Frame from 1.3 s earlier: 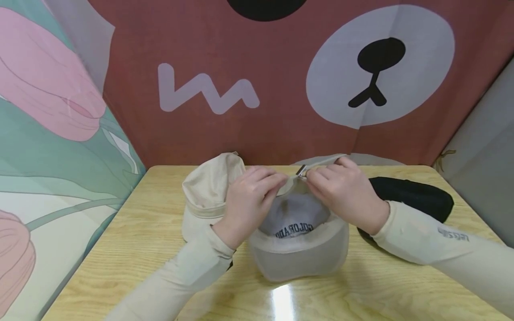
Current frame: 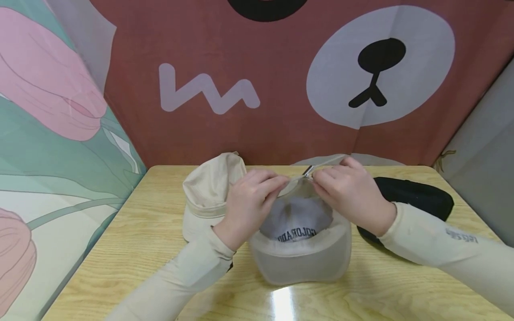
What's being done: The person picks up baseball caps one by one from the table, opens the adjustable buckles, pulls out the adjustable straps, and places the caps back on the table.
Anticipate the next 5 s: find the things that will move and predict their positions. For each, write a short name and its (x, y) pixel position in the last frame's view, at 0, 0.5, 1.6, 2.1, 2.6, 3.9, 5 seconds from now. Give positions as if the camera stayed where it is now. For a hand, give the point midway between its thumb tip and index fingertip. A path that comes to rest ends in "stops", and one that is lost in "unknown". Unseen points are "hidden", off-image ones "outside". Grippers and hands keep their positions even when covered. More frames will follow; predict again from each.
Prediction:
gray-beige COLORADO baseball cap: (300, 228) (304, 229) (308, 229) (311, 230) (313, 230) (316, 229) (315, 220)
right hand: (319, 182) (322, 183) (331, 183) (334, 183) (337, 181) (342, 182) (347, 174)

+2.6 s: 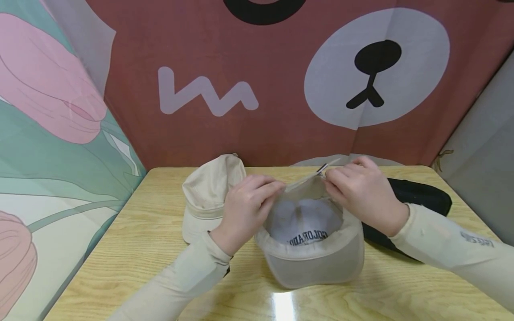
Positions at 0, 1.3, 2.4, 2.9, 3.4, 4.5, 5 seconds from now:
gray-beige COLORADO baseball cap: (310, 229) (314, 229) (312, 219) (314, 219) (314, 219) (314, 222) (313, 213)
left hand: (285, 188) (286, 188) (286, 180) (284, 181) (283, 183) (274, 182) (273, 185)
right hand: (333, 181) (339, 181) (343, 173) stops

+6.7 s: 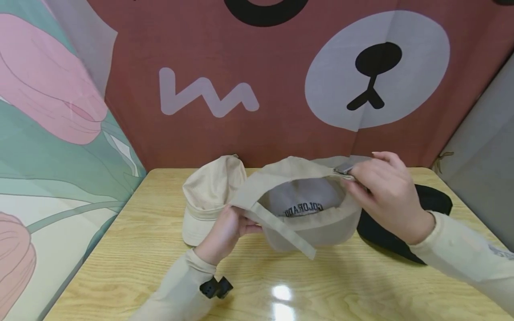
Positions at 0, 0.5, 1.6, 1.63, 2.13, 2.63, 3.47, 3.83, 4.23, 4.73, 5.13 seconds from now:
gray-beige COLORADO baseball cap: (299, 202) (291, 196) (286, 193) (286, 193) (286, 194) (290, 192) (294, 190) (302, 191) (310, 192) (319, 195) (325, 198)
left hand: (258, 200) (248, 193) (241, 199) stops
right hand: (352, 179) (338, 188) (354, 187) (354, 187) (353, 193) (347, 213) (332, 230) (331, 235) (351, 227) (381, 222) (397, 215)

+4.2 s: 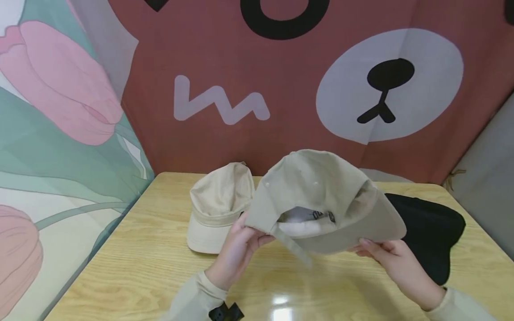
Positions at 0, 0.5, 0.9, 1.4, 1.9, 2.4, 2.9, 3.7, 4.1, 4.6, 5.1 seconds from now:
gray-beige COLORADO baseball cap: (320, 202) (328, 204) (336, 207) (342, 204) (324, 211) (316, 213) (315, 204) (313, 201) stops
left hand: (270, 219) (263, 221) (252, 223) (250, 225) (250, 224) (250, 225) (251, 227) stops
right hand: (360, 240) (392, 236) (409, 230) (398, 227) (352, 232) (328, 246) (319, 242) (315, 241) (339, 246) (384, 257) (396, 260)

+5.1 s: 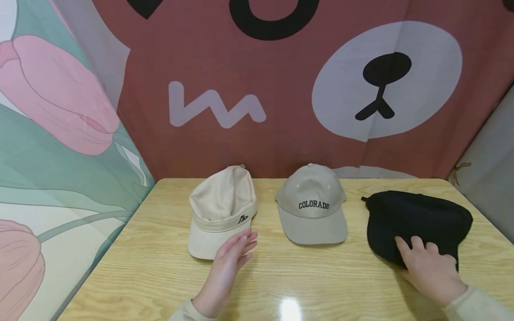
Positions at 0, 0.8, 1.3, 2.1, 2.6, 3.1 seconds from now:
black baseball cap: (418, 228) (420, 211) (412, 200) (411, 187) (396, 187) hidden
right hand: (401, 259) (438, 242) (460, 228) (457, 226) (440, 218) unknown

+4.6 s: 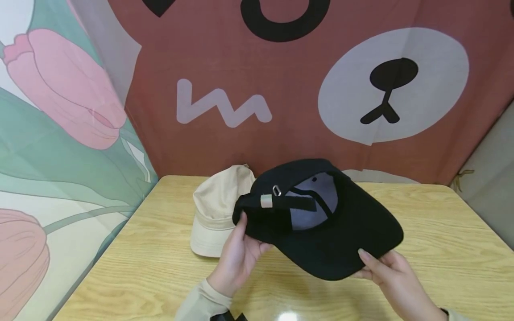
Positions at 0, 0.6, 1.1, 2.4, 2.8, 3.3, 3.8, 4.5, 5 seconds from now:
black baseball cap: hidden (302, 212) (306, 219) (337, 223) (328, 221) (328, 233) (324, 246) (308, 244) (311, 262)

